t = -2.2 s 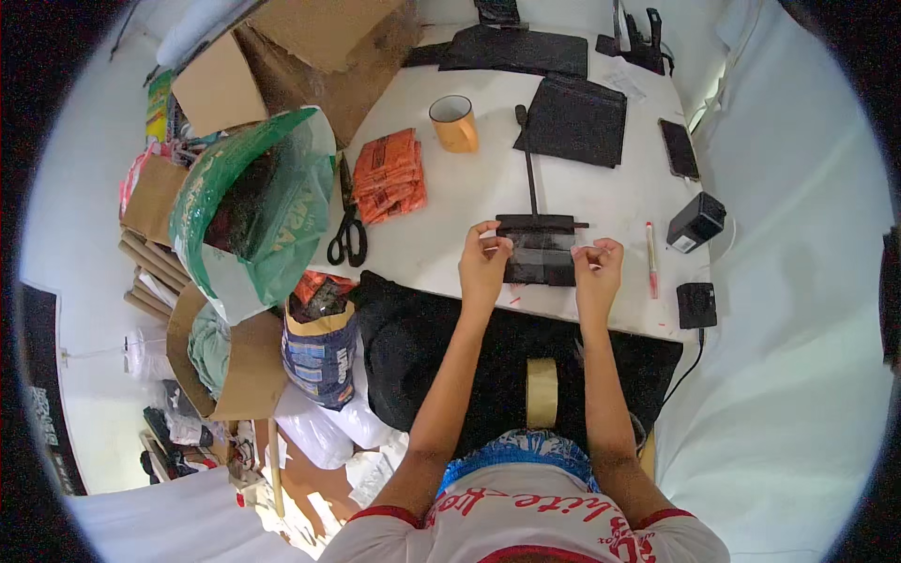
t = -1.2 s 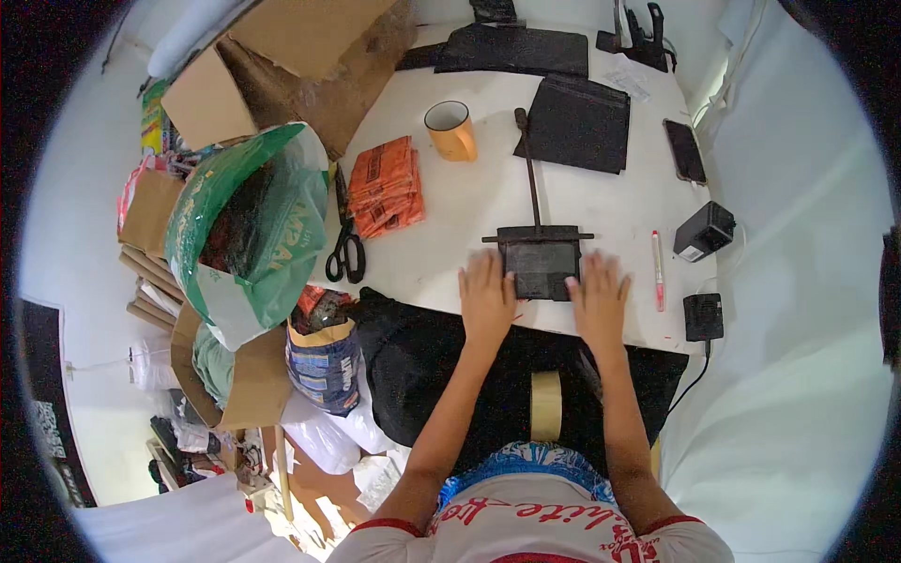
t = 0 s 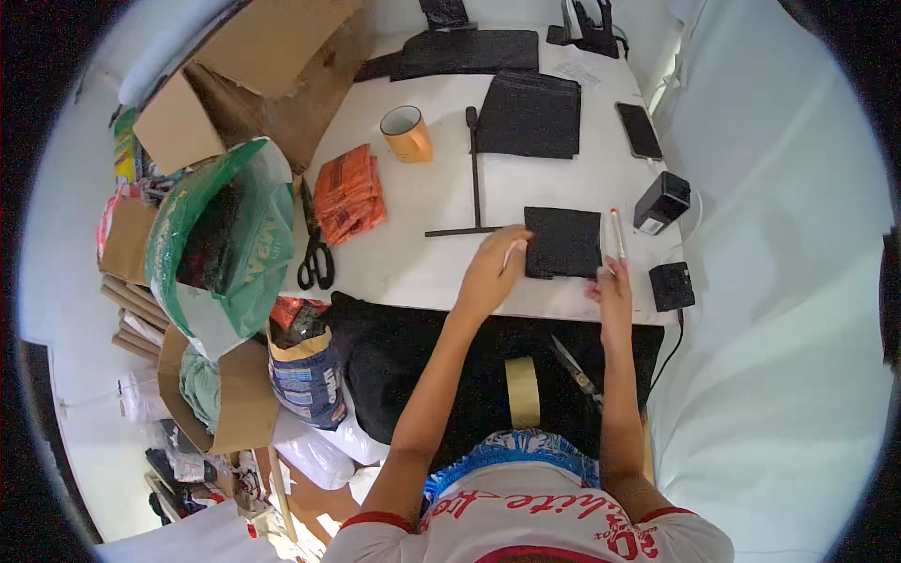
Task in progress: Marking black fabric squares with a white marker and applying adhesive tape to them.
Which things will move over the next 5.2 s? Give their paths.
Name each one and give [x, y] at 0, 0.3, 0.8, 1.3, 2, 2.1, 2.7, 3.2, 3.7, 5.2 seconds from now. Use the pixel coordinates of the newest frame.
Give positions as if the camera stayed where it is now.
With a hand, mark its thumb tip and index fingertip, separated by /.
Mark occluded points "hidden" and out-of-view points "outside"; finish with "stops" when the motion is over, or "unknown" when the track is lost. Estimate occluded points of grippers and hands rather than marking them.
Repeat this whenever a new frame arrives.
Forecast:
small folded black packet: [562, 242] [567, 269] [565, 248] [566, 260] [552, 294] [552, 294] [552, 294] [561, 293] [568, 293] [568, 287]
white marker with red ends: [619, 242] [619, 242] [619, 242] [619, 242] [599, 270] [642, 316] [839, 417] [599, 250] [601, 247] [610, 243]
left hand: [529, 249]/[529, 235] [546, 301]/[545, 281] [571, 257]/[562, 230] [573, 273]/[565, 239] [562, 319]/[544, 283] [600, 347]/[587, 315] [514, 366]/[516, 396] [542, 288]/[528, 277] [550, 286]/[536, 279] [548, 278]/[535, 275]
right hand: [602, 270]/[604, 258] [604, 301]/[607, 281] [566, 258]/[574, 229] [567, 271]/[575, 240] [623, 288]/[627, 288] [615, 317]/[620, 331] [848, 402]/[844, 396] [567, 249]/[580, 255] [573, 247]/[586, 255] [584, 239]/[597, 246]

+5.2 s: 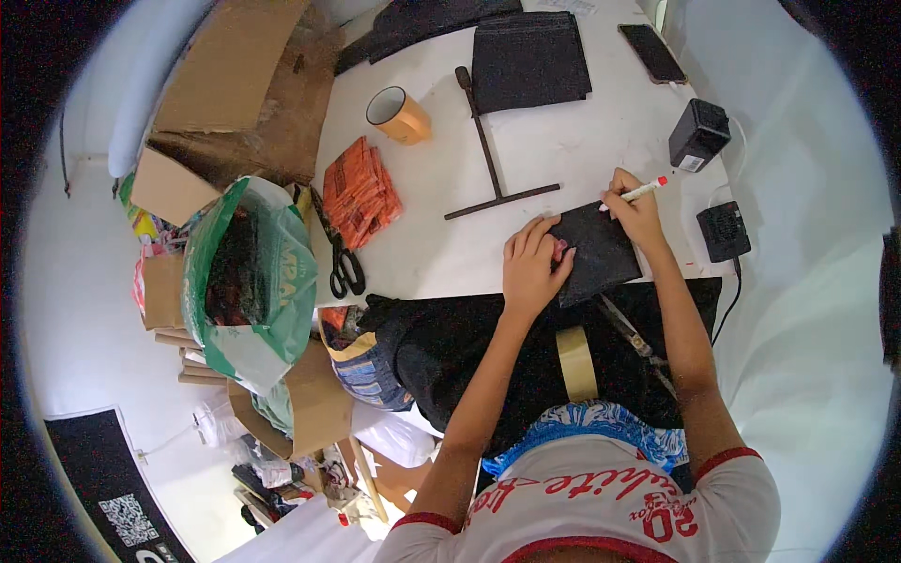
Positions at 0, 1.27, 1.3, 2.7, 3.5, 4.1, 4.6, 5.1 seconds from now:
small folded black packet: [595, 253] [327, 148] [202, 133] hidden hidden hidden hidden hidden
black mailer bag: hidden hidden hidden hidden hidden [495, 56] [505, 165] [495, 286]
white marker with red ends: [633, 194] [645, 186] [635, 183] [667, 296] [638, 178] [653, 181] stops
T-shaped metal wrench: [487, 151] [487, 151] [487, 151] [487, 151] [471, 149] [446, 118] stops
left hand: [569, 250]/[553, 251] [280, 218]/[288, 213] [185, 194]/[193, 196] [610, 374]/[607, 413] [524, 230]/[516, 196] [483, 163]/[471, 145] [434, 195]/[452, 184] [464, 283]/[470, 266]
right hand: [603, 196]/[619, 202] [610, 190]/[629, 201] [606, 189]/[626, 201] [642, 340]/[601, 363] [609, 190]/[625, 157] [492, 121]/[481, 107] [530, 218]/[522, 213] [580, 242]/[572, 206]

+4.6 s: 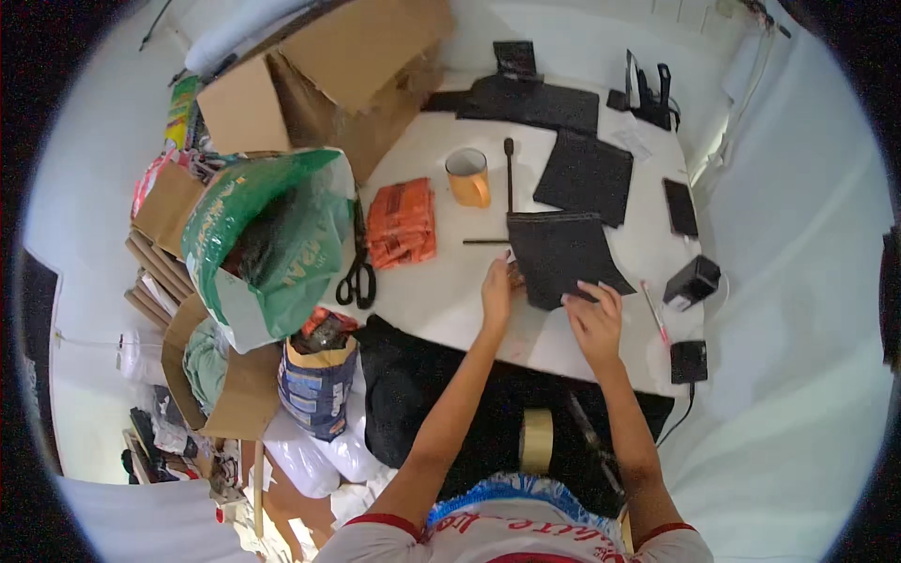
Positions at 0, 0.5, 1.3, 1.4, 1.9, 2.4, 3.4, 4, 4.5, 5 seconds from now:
black mailer bag: [566, 258] [535, 340] [410, 425] [408, 429] [422, 413] [440, 383] [557, 316] [569, 321] [565, 319] [561, 321]
left hand: [502, 256]/[514, 254] [514, 328]/[521, 318] [432, 406]/[431, 388] [432, 406]/[431, 393] [231, 431]/[219, 425] [388, 354]/[379, 338] [512, 246]/[512, 255] [523, 255]/[523, 254] [520, 255]/[521, 256] [520, 269]/[522, 266]
right hand: [573, 302]/[571, 296] [604, 330]/[603, 305] [438, 402]/[441, 404] [439, 409]/[442, 411] [475, 361]/[470, 363] [487, 327]/[484, 326] [609, 263]/[607, 260] [615, 262]/[612, 261] [619, 265]/[617, 267] [617, 283]/[614, 278]

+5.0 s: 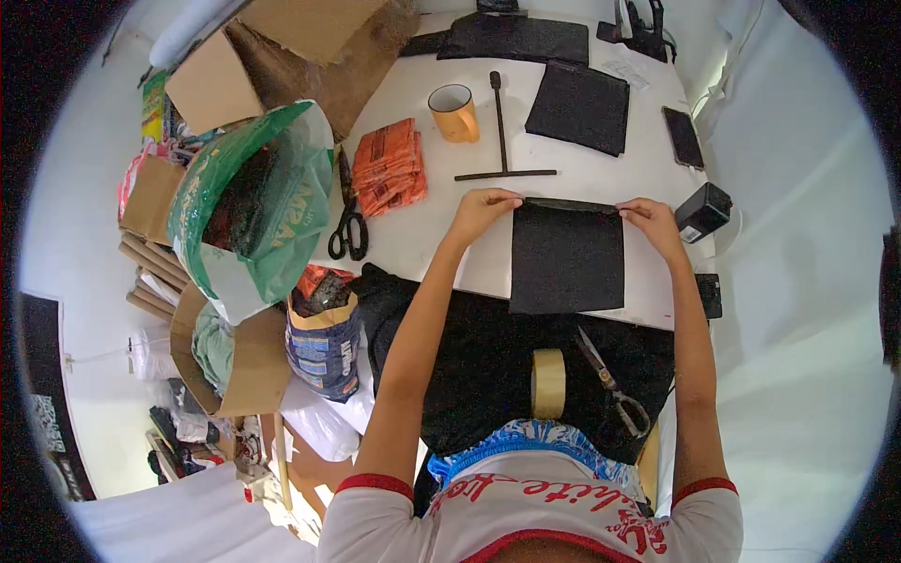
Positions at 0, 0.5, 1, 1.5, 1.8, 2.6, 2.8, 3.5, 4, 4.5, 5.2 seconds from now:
black mailer bag: [567, 256] [569, 255] [570, 255] [576, 260] [564, 252] [562, 259] [562, 259] [563, 270] [568, 268] [531, 263] [290, 349]
left hand: [518, 203]/[520, 200] [518, 215]/[522, 209] [528, 223]/[529, 204] [561, 240]/[548, 202] [543, 254]/[534, 222] [548, 383]/[554, 362] [543, 326]/[552, 297] [554, 327]/[548, 318] [566, 324]/[554, 322] [520, 293]/[516, 303] [268, 383]/[265, 367]
right hand: [623, 213]/[620, 208] [626, 224]/[621, 216] [624, 230]/[617, 212] [606, 240]/[627, 213] [634, 317]/[630, 303] [605, 372]/[604, 353] [601, 367]/[599, 351] [585, 325]/[570, 326] [598, 309]/[587, 324] [582, 295]/[575, 306] [403, 132]/[426, 136]

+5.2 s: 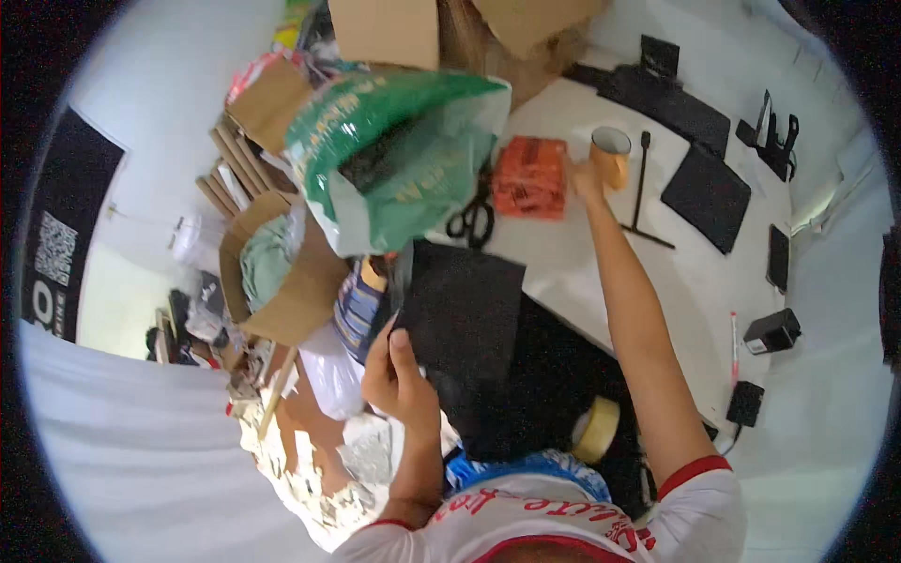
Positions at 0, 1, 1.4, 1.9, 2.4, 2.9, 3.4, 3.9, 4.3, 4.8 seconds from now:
black mailer bag: [459, 310] [625, 282] [672, 321] [648, 321] [642, 327] [648, 337] [645, 337] [653, 335] [656, 307] [664, 303]
orange wrapped packet: [532, 172] [677, 348] [716, 374] hidden hidden hidden hidden hidden hidden hidden
left hand: [395, 333]/[394, 316] [593, 213]/[604, 227] [672, 278]/[669, 276] [688, 358]/[689, 342] [633, 293]/[608, 246] [637, 280]/[642, 257] [632, 260]/[652, 259] [602, 271]/[622, 274] [583, 274]/[613, 266] [572, 284]/[602, 276]
right hand: [556, 158]/[572, 169] [696, 366]/[699, 351] [726, 390]/[737, 366] [665, 333]/[661, 325] [678, 334]/[669, 319] [671, 326]/[668, 313] [692, 345]/[685, 326] [692, 302]/[680, 286] [733, 373]/[708, 348] [711, 302]/[703, 305]

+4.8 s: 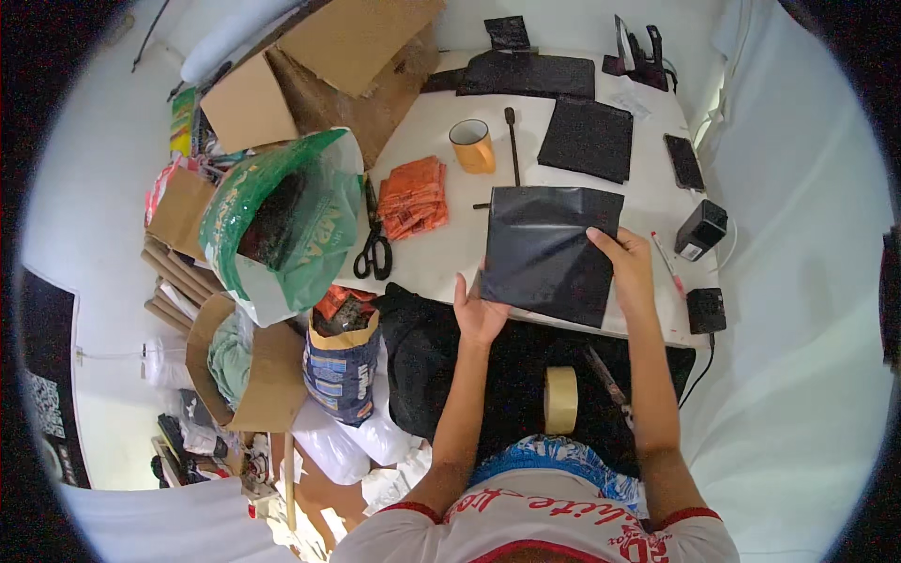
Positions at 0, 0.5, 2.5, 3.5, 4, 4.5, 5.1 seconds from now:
black mailer bag: [550, 253] [559, 252] [564, 276] [571, 271] [563, 271] [555, 271] [551, 262]
T-shaped metal wrench: [514, 160] [514, 160] [514, 160] [514, 160] [514, 160] [516, 170] [540, 186]
left hand: [461, 272]/[489, 254] [502, 247]/[520, 245] [526, 256]/[530, 250] [574, 276]/[569, 251] [567, 286]/[559, 256] [560, 285]/[550, 261] [557, 277]/[546, 254]
right hand: [594, 231]/[590, 238] [604, 224]/[607, 204] [605, 263]/[595, 251] [612, 266]/[604, 261] [591, 197]/[588, 192] [515, 195]/[530, 193] [541, 214]/[554, 215]

